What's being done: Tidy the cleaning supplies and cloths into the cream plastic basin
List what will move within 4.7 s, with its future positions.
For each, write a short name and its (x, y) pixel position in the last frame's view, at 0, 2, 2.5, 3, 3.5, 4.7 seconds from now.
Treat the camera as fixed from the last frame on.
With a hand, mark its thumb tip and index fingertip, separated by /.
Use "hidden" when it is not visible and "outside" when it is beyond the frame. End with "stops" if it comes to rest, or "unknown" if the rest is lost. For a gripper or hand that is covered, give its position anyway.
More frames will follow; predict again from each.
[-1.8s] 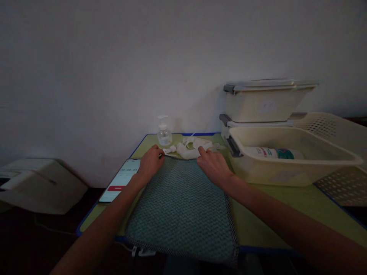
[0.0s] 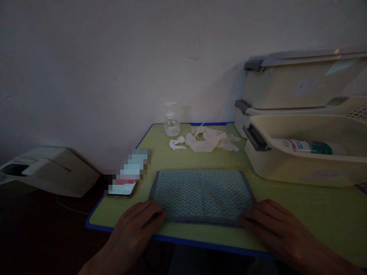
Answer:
blue-green woven cleaning cloth: (202, 197) (216, 201) (224, 198) (223, 196) (221, 197) (220, 198)
left hand: (155, 219)/(166, 215) (158, 232)/(171, 224) (156, 229)/(170, 222) (156, 228)/(169, 221) (156, 228)/(169, 219) (157, 227)/(169, 212)
right hand: (259, 227)/(241, 224) (253, 218)/(245, 225) (186, 233)/(185, 230) (178, 226)/(180, 226) (178, 237)/(180, 231) (182, 218)/(186, 219)

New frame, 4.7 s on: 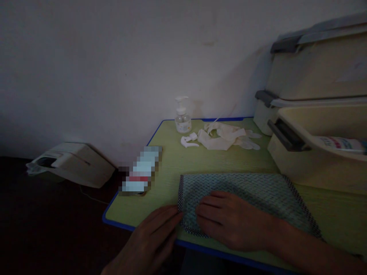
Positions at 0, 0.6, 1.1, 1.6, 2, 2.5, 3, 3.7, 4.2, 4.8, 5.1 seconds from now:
left hand: (171, 230)/(183, 215) (168, 230)/(181, 217) (179, 213)/(186, 216) (188, 200)/(200, 194) (213, 198)/(219, 183) (222, 212)/(210, 178) (221, 213)/(219, 183) (239, 204)/(233, 176) (217, 227)/(224, 192) (198, 236)/(197, 239) (225, 204)/(224, 190)
right hand: (199, 223)/(202, 225) (201, 229)/(203, 225) (201, 235)/(199, 225) (203, 208)/(192, 185) (210, 211)/(196, 178) (225, 209)/(222, 176) (261, 204)/(255, 174) (240, 201)/(227, 177) (254, 214)/(243, 182) (270, 226)/(255, 223) (247, 195)/(230, 185)

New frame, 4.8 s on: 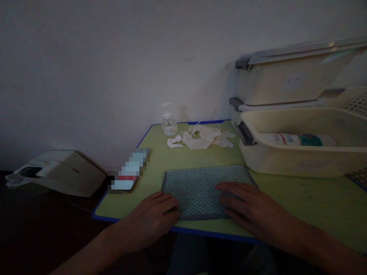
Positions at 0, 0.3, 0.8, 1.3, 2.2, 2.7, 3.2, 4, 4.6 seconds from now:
blue-green woven cleaning cloth: (209, 192) (209, 192) (209, 192) (209, 192) (196, 188) (192, 191) (206, 173) (201, 179) (201, 181)
left hand: (175, 218)/(175, 222) (197, 191)/(198, 181) (199, 201)/(203, 172) (190, 204)/(196, 175) (201, 175)/(191, 168) (210, 150)/(209, 143) (208, 134)/(210, 132) (173, 174)/(179, 176) (171, 181)/(178, 183)
right hand: (230, 204)/(221, 204) (215, 182)/(203, 176) (213, 193)/(208, 168) (237, 196)/(226, 174) (225, 166)/(221, 153) (224, 168)/(219, 145) (238, 140)/(217, 123) (205, 203)/(203, 208) (200, 209)/(201, 216)

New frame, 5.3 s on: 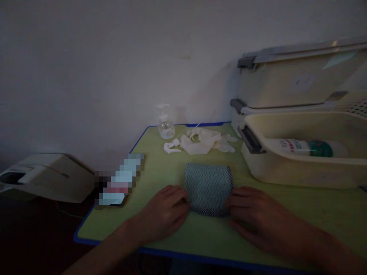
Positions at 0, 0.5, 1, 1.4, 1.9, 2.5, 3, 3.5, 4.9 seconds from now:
left hand: (185, 208)/(188, 210) (207, 183)/(210, 174) (211, 201)/(208, 171) (210, 203)/(211, 169) (209, 204)/(211, 169) (209, 202)/(209, 172) (234, 212)/(231, 207) (233, 217)/(230, 208) (232, 196)/(226, 200)
right hand: (231, 217)/(232, 227) (221, 177)/(206, 168) (210, 193)/(204, 171) (211, 199)/(205, 172) (210, 200)/(208, 171) (214, 189)/(208, 173) (236, 194)/(236, 198) (251, 208)/(248, 213) (231, 204)/(236, 200)

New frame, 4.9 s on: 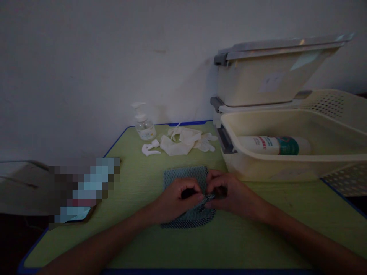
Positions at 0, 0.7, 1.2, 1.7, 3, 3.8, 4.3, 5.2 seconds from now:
blue-green woven cleaning cloth: (186, 196) (187, 195) (187, 193) (186, 193) (192, 194) (188, 194) (188, 194) (188, 205)
left hand: (204, 198)/(199, 202) (190, 205)/(200, 206) (201, 205)/(202, 212) (202, 217)/(204, 214) (201, 212)/(193, 171) (169, 183)/(162, 163) (171, 192)/(161, 158) (170, 197)/(168, 197)
right hand: (205, 206)/(209, 201) (208, 201)/(209, 207) (212, 208)/(212, 212) (216, 210)/(218, 218) (193, 208)/(191, 170) (200, 183)/(199, 161) (206, 187)/(200, 160) (215, 192)/(205, 201)

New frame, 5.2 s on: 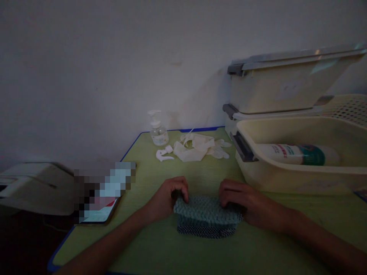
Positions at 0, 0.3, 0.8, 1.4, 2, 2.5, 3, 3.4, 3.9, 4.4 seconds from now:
left hand: (187, 205)/(186, 205) (183, 203)/(186, 214) (185, 201)/(186, 218) (186, 210)/(184, 218) (196, 231)/(185, 217) (194, 231)/(203, 206) outside/(215, 226) (188, 273)/(214, 226) (190, 245)/(193, 236) (191, 246)/(190, 242)
right hand: (234, 203)/(225, 212) (232, 203)/(226, 217) (220, 222)/(230, 224) (235, 222)/(235, 231) (227, 233)/(231, 231) (228, 231)/(210, 205) (219, 243)/(203, 198) (219, 248)/(200, 200) (238, 266)/(208, 243) (227, 248)/(208, 246)

